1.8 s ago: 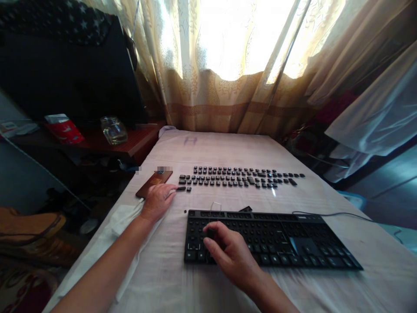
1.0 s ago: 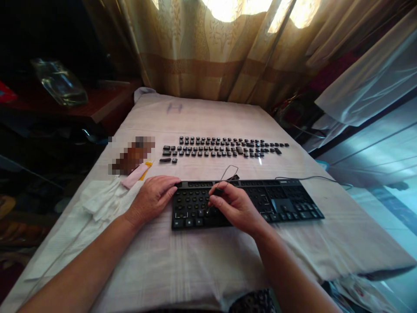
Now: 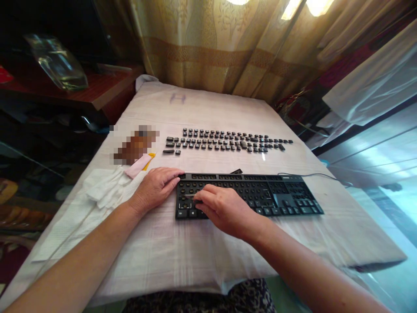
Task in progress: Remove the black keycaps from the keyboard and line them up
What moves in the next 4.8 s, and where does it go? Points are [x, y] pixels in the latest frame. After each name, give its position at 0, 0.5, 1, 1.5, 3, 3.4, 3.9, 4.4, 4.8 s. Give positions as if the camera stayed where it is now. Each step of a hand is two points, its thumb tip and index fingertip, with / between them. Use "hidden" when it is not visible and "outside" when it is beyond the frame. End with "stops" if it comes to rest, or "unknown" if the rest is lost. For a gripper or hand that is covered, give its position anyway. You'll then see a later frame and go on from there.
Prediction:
wire keycap puller with black handle: [199, 199] [213, 194] [216, 197] [221, 188] [164, 183] [146, 191] stops
left hand: [179, 179]/[184, 174] [179, 179]/[184, 174] [179, 179]/[184, 174] [179, 179]/[185, 174] [141, 153]/[145, 150] [142, 156]/[147, 153] [146, 158]/[150, 155] stops
right hand: [198, 204]/[196, 204] [207, 198]/[204, 200] [209, 200]/[206, 203] [213, 191]/[210, 191] [159, 186]/[160, 173] [169, 178]/[169, 183] [191, 191]/[188, 191] [190, 192]/[188, 188] [193, 158]/[192, 158]

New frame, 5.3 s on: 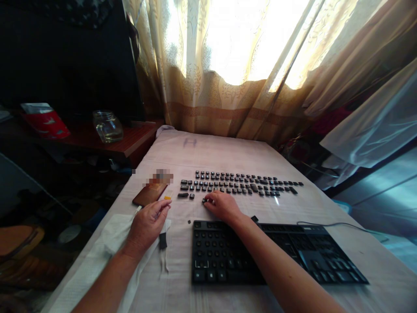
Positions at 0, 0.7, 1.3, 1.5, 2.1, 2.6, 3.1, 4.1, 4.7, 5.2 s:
wire keycap puller with black handle: [163, 241] [163, 241] [163, 241] [163, 241] [163, 241] [163, 241] [163, 241] [174, 227] [259, 234] [273, 222]
left hand: [168, 207]/[172, 203] [168, 208]/[172, 204] [168, 208]/[172, 203] [168, 208]/[172, 203] [170, 210]/[171, 205] [171, 226]/[167, 216] [170, 229]/[166, 219] [184, 224]/[178, 223] [262, 224]/[250, 226] [239, 223]/[232, 217]
right hand: [206, 203]/[205, 201] [205, 200]/[203, 198] [202, 199]/[201, 196] [202, 199]/[201, 195] [233, 206]/[230, 205] [286, 215]/[281, 212] [285, 218]/[280, 215] [287, 218]/[280, 216] [256, 258]/[247, 240] [267, 238]/[262, 230]

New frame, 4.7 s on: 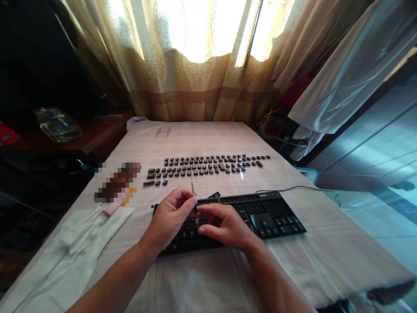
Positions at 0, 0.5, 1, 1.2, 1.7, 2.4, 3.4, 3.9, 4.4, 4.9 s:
black keyboard: [228, 222] [225, 223] [225, 233] [226, 233] [226, 233] [226, 233] [226, 236] [223, 234] [214, 222] [216, 217]
wire keycap puller with black handle: [195, 207] [217, 195] [248, 181] [251, 180] [250, 180] [300, 182] [285, 186] [295, 197] [275, 191] [208, 201]
black plastic keyboard foot: [214, 196] [214, 196] [214, 196] [214, 197] [213, 196] [230, 197] hidden hidden hidden hidden
left hand: [198, 198]/[194, 201] [192, 201]/[190, 197] [193, 205]/[191, 209] [207, 201]/[204, 199] [208, 200]/[206, 197] [223, 202]/[221, 199] [212, 213]/[206, 207] [154, 219]/[154, 215] [152, 206]/[154, 208] [149, 204]/[153, 204]
right hand: [199, 228]/[195, 215] [212, 210]/[209, 203] [233, 189]/[239, 179] [235, 187]/[242, 179] [235, 187]/[241, 179] [277, 180]/[285, 179] [266, 182]/[270, 180] [272, 191]/[279, 190] [262, 189]/[268, 189] [198, 207]/[202, 203]

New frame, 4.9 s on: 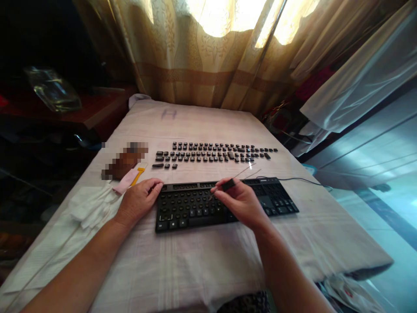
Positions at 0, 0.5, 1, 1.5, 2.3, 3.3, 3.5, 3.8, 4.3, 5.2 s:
wire keycap puller with black handle: [227, 185] [205, 201] [198, 202] [192, 205] [198, 203] [210, 194] [215, 189] [225, 182] [224, 189] [223, 190]
left hand: [162, 185]/[163, 186] [161, 187]/[164, 186] [161, 188]/[164, 186] [161, 187]/[164, 186] [161, 188]/[164, 186] [162, 188]/[164, 185] [164, 187]/[166, 183] [184, 213]/[184, 208] [177, 203]/[176, 207] [142, 183]/[148, 183]
right hand: [217, 191]/[219, 187] [200, 206]/[196, 207] [193, 208]/[190, 211] [190, 209]/[188, 215] [193, 208]/[189, 211] [199, 198]/[200, 202] [204, 193]/[203, 197] [215, 187]/[212, 189] [223, 194]/[220, 185] [176, 216]/[169, 213]

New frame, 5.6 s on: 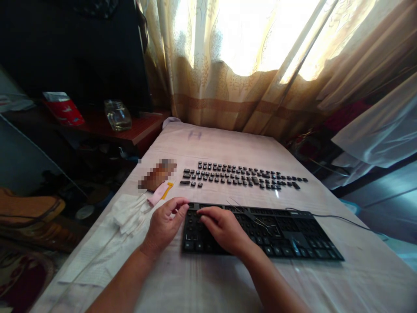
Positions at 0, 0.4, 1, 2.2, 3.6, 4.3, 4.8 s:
small black keycap: [199, 215] [202, 212] [197, 211] [196, 209] [197, 208] [207, 185] [206, 185]
left hand: [186, 206]/[188, 204] [199, 218]/[201, 209] [195, 216]/[199, 203] [195, 215]/[195, 209] [195, 212]/[196, 205] [187, 207]/[188, 198] [186, 206]/[188, 198]
right hand: [201, 219]/[194, 217] [202, 211]/[195, 216] [200, 212]/[196, 215] [199, 211]/[196, 211] [201, 213]/[198, 209] [210, 187]/[208, 183] [209, 188]/[206, 183]

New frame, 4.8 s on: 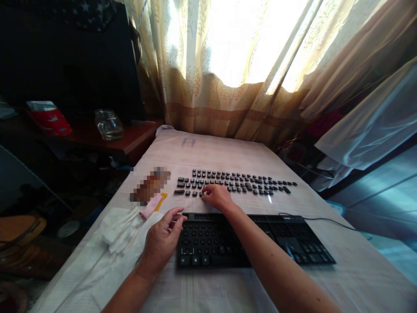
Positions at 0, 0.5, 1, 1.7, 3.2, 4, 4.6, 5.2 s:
wire keycap puller with black handle: [248, 226] [248, 226] [252, 227] [245, 226] [252, 227] [240, 236] [241, 232] [253, 233]
small black keycap: hidden hidden hidden hidden hidden [212, 246] [209, 238] [206, 238]
left hand: [182, 219]/[184, 209] [182, 218]/[182, 209] [182, 217]/[181, 209] [183, 217]/[181, 210] [190, 225]/[191, 218] [215, 249]/[213, 240] [208, 242]/[209, 234] [206, 243]/[207, 235]
right hand: [204, 197]/[202, 192] [226, 199]/[225, 201] [253, 234]/[249, 225] [235, 231]/[232, 227] [240, 230]/[235, 231] [226, 238]/[220, 239] [229, 231]/[223, 228] [257, 230]/[242, 224]

